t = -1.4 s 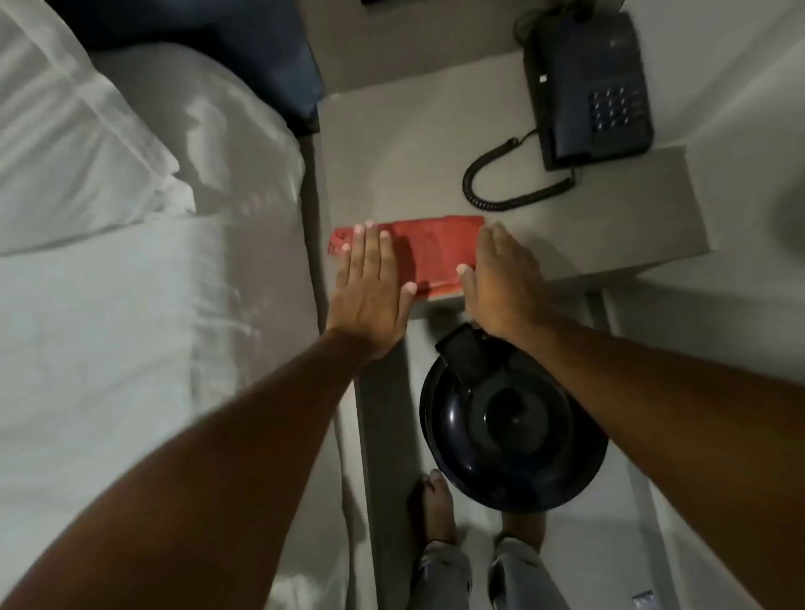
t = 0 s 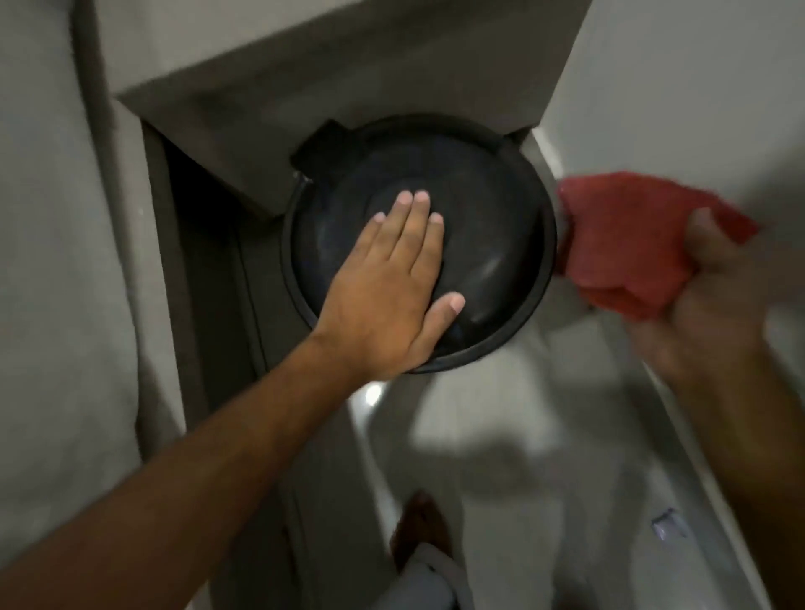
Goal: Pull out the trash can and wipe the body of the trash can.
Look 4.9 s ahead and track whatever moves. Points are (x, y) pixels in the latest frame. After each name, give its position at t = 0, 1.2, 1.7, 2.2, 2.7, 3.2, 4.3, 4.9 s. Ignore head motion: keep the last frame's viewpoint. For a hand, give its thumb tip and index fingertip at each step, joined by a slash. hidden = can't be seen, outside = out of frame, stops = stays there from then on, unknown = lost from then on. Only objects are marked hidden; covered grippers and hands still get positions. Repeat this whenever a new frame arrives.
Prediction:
red rag: (639, 241) (642, 255) (664, 221) (622, 231) (588, 237) (579, 270) (395, 231) (429, 265)
dark pedal trash can: (421, 245) (444, 283) (431, 307) (434, 303) (489, 337) (460, 333) (465, 321) (472, 330)
left hand: (454, 292)/(429, 219) (493, 320)/(470, 193) (356, 351)/(324, 227) (402, 340)/(352, 202) (395, 323)/(390, 308) (347, 330)/(334, 252) (357, 317)/(357, 288) (350, 322)/(344, 288)
right hand: (693, 222)/(638, 201) (681, 224)/(644, 230) (700, 197)/(668, 190) (670, 210)/(632, 192) (637, 216)/(598, 195) (597, 267)/(588, 239) (359, 283)/(364, 220) (388, 349)/(381, 278)

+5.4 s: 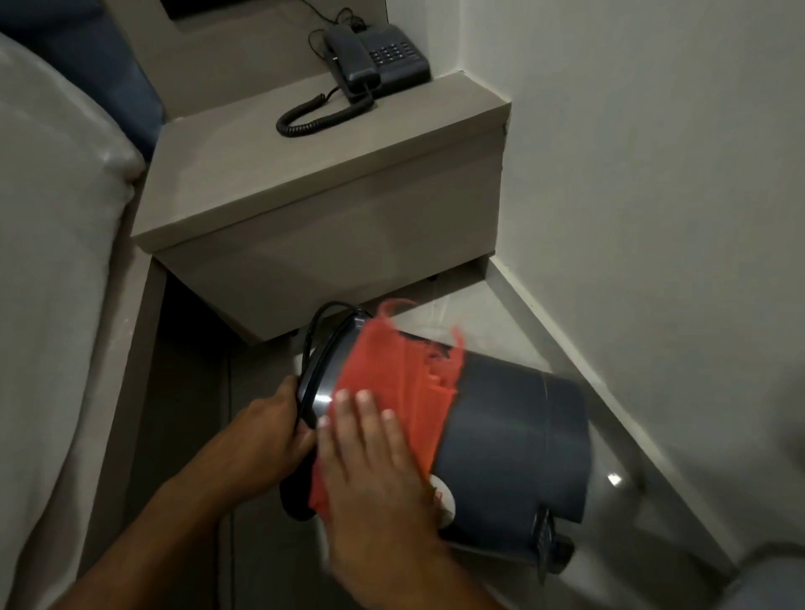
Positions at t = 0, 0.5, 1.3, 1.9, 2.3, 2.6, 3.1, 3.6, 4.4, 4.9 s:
red rag: (390, 392) (564, 397) (526, 398) (539, 334) (510, 326) (464, 278) (459, 344) (497, 364) (481, 420) (470, 378)
dark pedal trash can: (447, 434) (431, 422) (415, 367) (431, 336) (414, 350) (426, 343) (418, 335) (405, 329) (370, 368) (362, 366)
left hand: (314, 417)/(310, 385) (321, 433)/(317, 394) (349, 389)/(349, 246) (430, 338)/(375, 224) (388, 318)/(349, 230) (417, 291)/(374, 216) (432, 280)/(396, 219) (376, 397)/(382, 228) (374, 277)/(328, 251) (370, 277)/(327, 263)
right hand: (328, 500)/(336, 406) (511, 439)/(544, 387) (524, 387)/(518, 409) (506, 361)/(504, 333) (488, 328)/(475, 322) (426, 325)/(446, 266) (384, 429)/(412, 373) (431, 406)/(470, 356) (442, 427)/(465, 391) (466, 346)/(461, 363)

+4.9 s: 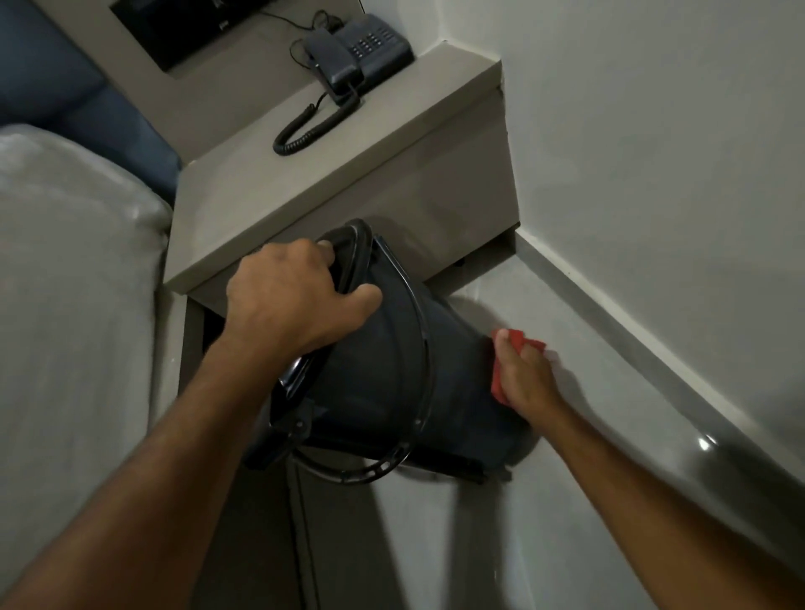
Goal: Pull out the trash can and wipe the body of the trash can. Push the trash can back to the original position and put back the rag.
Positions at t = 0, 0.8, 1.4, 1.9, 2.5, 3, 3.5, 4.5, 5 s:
red rag: (509, 361) (509, 374) (560, 367) (519, 372) (503, 401) (487, 374) (505, 383) (512, 395) (514, 423)
dark pedal trash can: (384, 371) (375, 348) (393, 349) (405, 338) (386, 328) (386, 321) (418, 321) (428, 319) (405, 296)
left hand: (374, 281)/(333, 275) (349, 472)/(436, 329) (439, 414)/(426, 299) (430, 306)/(398, 248) (421, 251)/(357, 250) (392, 275)/(354, 242) (434, 271)/(348, 263) (486, 332)/(395, 268) (443, 302)/(395, 273)
right hand: (498, 329)/(499, 347) (531, 337)/(493, 353) (606, 334)/(568, 337) (540, 340)/(503, 341) (439, 429)/(473, 394) (431, 404)/(470, 370) (484, 386)/(500, 361) (486, 377)/(498, 354) (547, 389)/(489, 391)

